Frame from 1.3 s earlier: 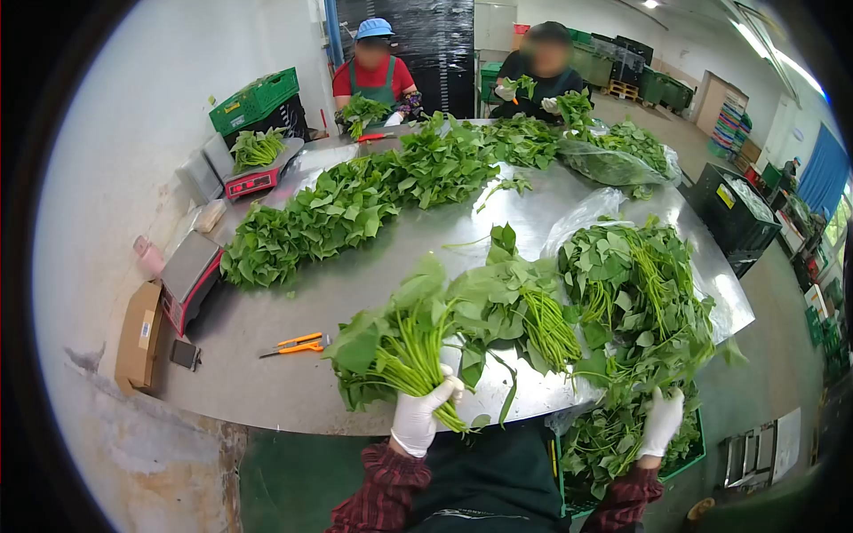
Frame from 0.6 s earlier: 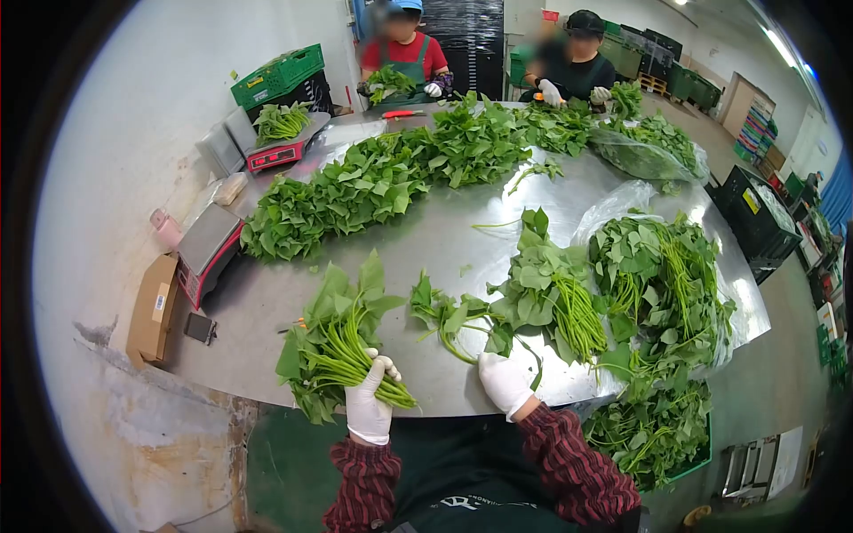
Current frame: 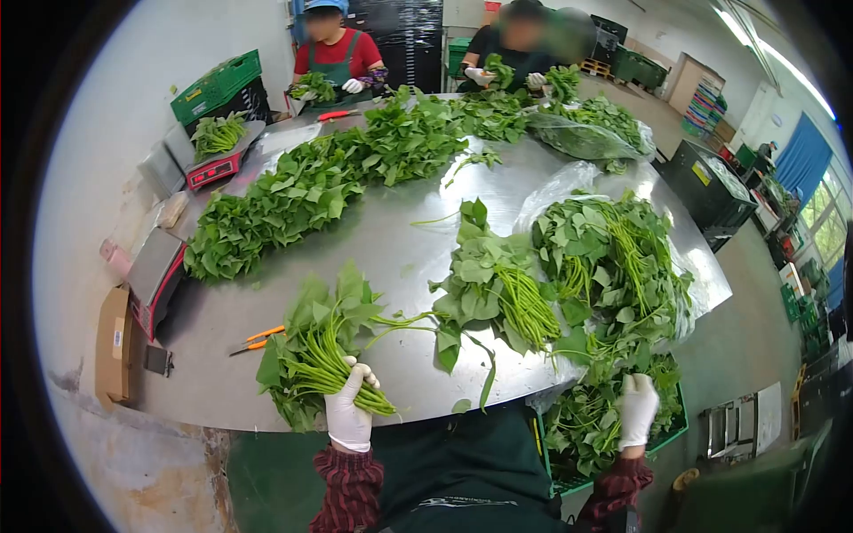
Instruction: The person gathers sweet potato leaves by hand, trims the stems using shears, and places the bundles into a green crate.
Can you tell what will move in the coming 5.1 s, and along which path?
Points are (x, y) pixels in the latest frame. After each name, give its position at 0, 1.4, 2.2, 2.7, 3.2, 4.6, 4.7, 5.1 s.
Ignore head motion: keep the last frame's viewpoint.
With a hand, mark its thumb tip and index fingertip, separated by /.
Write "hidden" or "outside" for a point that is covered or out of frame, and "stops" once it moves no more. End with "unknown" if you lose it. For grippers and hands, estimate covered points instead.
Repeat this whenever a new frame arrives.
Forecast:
large bundle of sweet potato leaves: (321, 353) (341, 358) (333, 360) (318, 371) (288, 370) (353, 345) (361, 334) (361, 334)
small handful of leafy stems: hidden (490, 291) (440, 312) (413, 328) (428, 309) (458, 321) stops
left hand: (360, 370)/(351, 363) (383, 383)/(374, 374) (374, 383)/(365, 374) (362, 382)/(353, 373) (330, 380)/(322, 374) (398, 358)/(392, 350) (406, 357)/(402, 347) (414, 370)/(405, 353)
right hand: (625, 379)/(628, 378) (539, 326)/(542, 312) (478, 354)/(488, 351) (462, 365)/(474, 361) (487, 332)/(491, 338) (460, 374)/(452, 405) (454, 388)/(449, 420) (438, 400)/(452, 403)

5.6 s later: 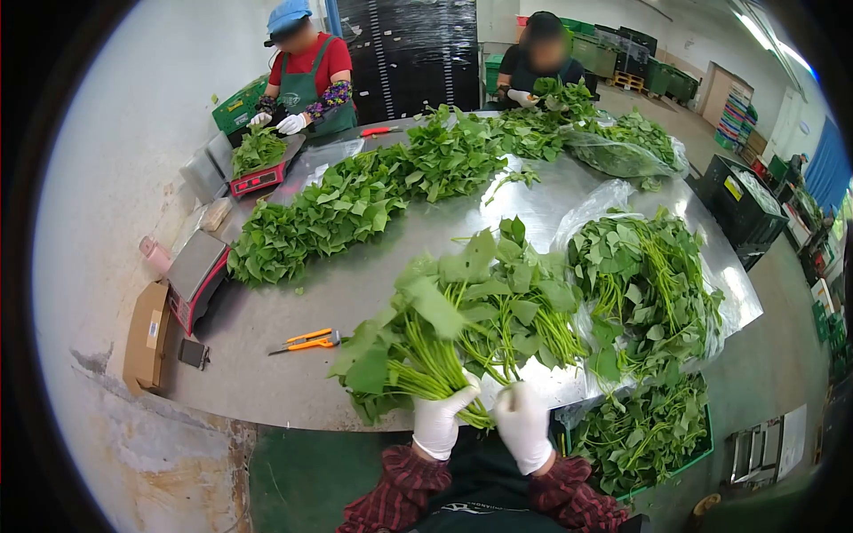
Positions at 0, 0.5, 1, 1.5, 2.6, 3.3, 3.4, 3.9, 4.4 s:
large bundle of sweet potato leaves: (413, 346) (422, 347) (451, 359) (455, 359) (459, 363) (363, 338) (380, 346) (368, 353) (378, 354)
left hand: (476, 390)/(461, 374) (468, 401)/(458, 379) (486, 421)/(478, 386) (485, 416)/(481, 399) (474, 412)/(481, 395) (377, 377)/(377, 354) (394, 380)/(397, 350) (404, 377)/(395, 359) (427, 381)/(416, 364)
right hand: (504, 392)/(508, 395) (612, 363)/(601, 372) (489, 386)/(491, 392) (607, 348)/(597, 363) (509, 339)/(525, 340) (598, 333)/(601, 344) (527, 358)/(537, 356) (532, 330)/(540, 339) (556, 335)/(558, 339)

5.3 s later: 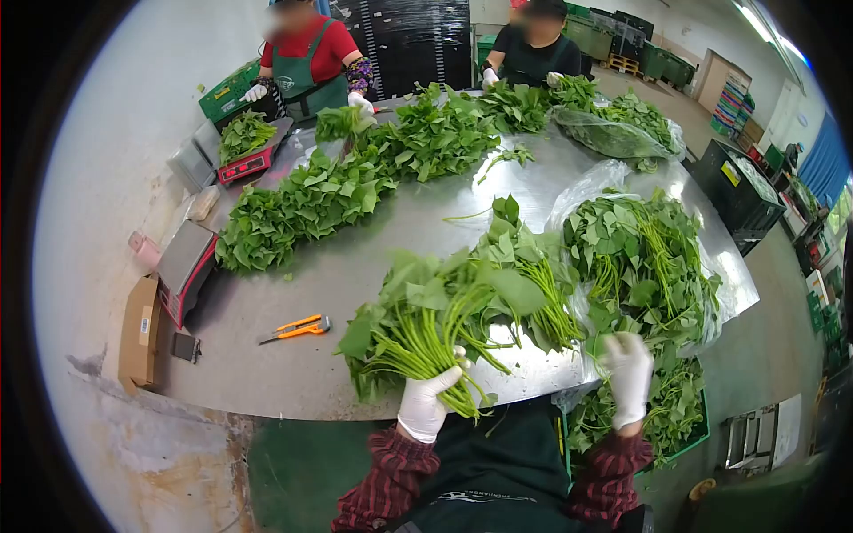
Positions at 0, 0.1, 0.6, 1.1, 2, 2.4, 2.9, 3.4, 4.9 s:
large bundle of sweet potato leaves: (420, 333) (433, 333) (407, 341) (342, 352) (442, 335) (407, 329) (434, 342) (439, 346) (455, 350)
left hand: (456, 370)/(451, 350) (468, 375)/(465, 354) (436, 369)/(433, 355) (373, 356)/(366, 347) (453, 364)/(460, 359) (431, 355)/(441, 346) (476, 382)/(473, 361) (473, 380)/(472, 366) (494, 401)/(491, 381)
right hand: (608, 339)/(613, 337) (534, 371)/(534, 355) (505, 370)/(512, 380) (517, 321)/(524, 333) (488, 385)/(489, 394) (632, 348)/(637, 354) (498, 375)/(495, 370) (510, 387)/(509, 388) (554, 340)/(545, 328)

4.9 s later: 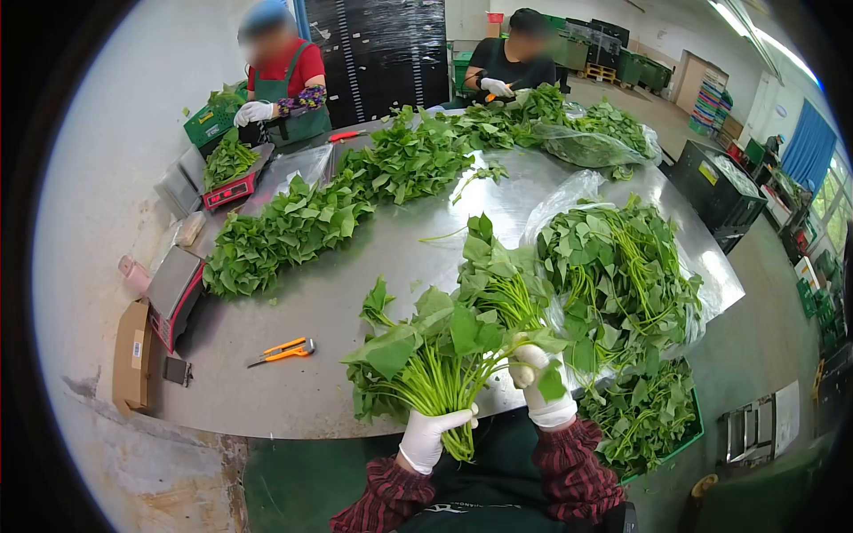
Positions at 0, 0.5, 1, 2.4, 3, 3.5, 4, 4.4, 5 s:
large bundle of sweet potato leaves: (429, 366) (412, 363) (399, 360) (405, 361) (319, 350) (302, 335) (324, 343) (361, 353) (370, 352)
left hand: (469, 414)/(466, 394) (458, 407)/(454, 389) (444, 402)/(436, 386) (437, 398)/(437, 378) (343, 372)/(336, 356) (273, 334)/(272, 334) (295, 346)/(296, 338) (331, 349)/(323, 340) (325, 342)/(322, 336)
right hand: (525, 352)/(517, 341) (599, 329)/(590, 331) (517, 353)/(516, 345) (452, 414)/(458, 415) (464, 411)/(475, 416) (470, 421)/(479, 422) (447, 399)/(456, 403) (395, 380)/(408, 373) (543, 322)/(549, 328)

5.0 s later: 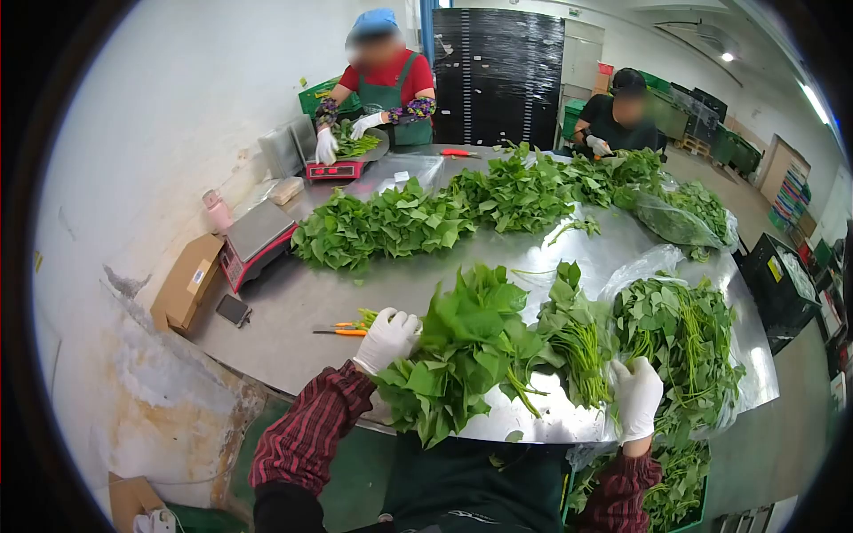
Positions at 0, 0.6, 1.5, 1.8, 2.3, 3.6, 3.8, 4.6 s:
large bundle of sweet potato leaves: (453, 353) (476, 366) (484, 366) (489, 370) (500, 401) (461, 339) (438, 317) (491, 338)
left hand: (414, 332)/(414, 326) (442, 348)/(444, 339) (455, 349)/(454, 339) (453, 345)/(465, 328) (477, 370)/(496, 353) (427, 320)/(424, 317) (410, 312)/(412, 308) (523, 383)/(529, 366)
right hand: (610, 366)/(613, 373) (589, 340)/(576, 347) (557, 364)/(559, 355) (649, 334)/(654, 340) (541, 394)/(520, 382) (506, 399)/(506, 422) (594, 383)/(599, 397) (488, 416)/(501, 394)

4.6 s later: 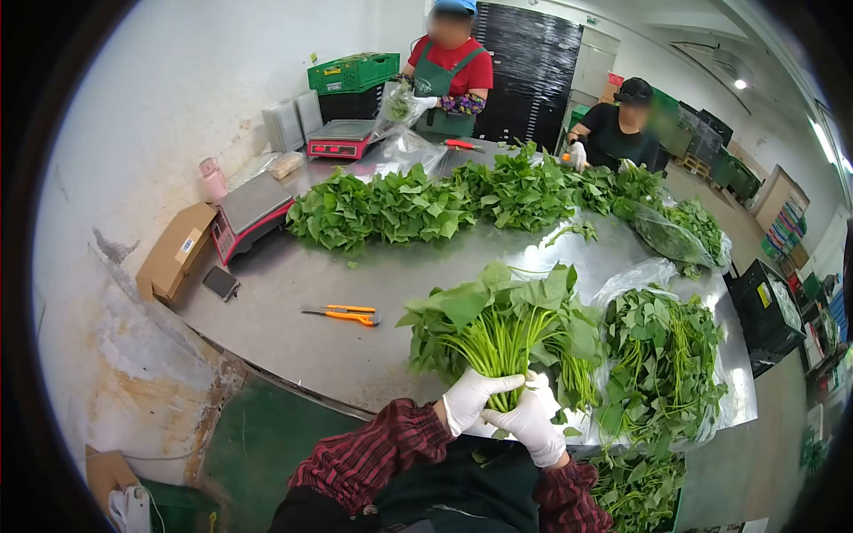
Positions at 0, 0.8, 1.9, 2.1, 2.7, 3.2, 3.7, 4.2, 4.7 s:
large bundle of sweet potato leaves: (490, 333) (507, 336) (391, 342) (366, 326) (343, 340) (378, 371) (267, 314) (327, 322) (422, 392)
orange utility knife: (344, 314) (344, 314) (344, 314) (344, 314) (344, 314) (344, 314) (344, 314) (377, 315) (469, 399)
left hand: (520, 381)/(527, 364) (484, 419)/(513, 403) (355, 300)/(350, 299) (332, 310)/(333, 314) (312, 324)/(319, 326) (343, 331)/(338, 330) (296, 309)/(304, 296) (365, 319)/(368, 318) (459, 417)/(467, 410)
right hand: (481, 411)/(494, 391) (496, 410)/(498, 392) (500, 391)/(490, 402) (501, 391)/(491, 403) (459, 395)/(456, 401) (441, 367)/(452, 362) (741, 406)/(730, 388) (650, 386)/(637, 386) (482, 386)/(458, 403)

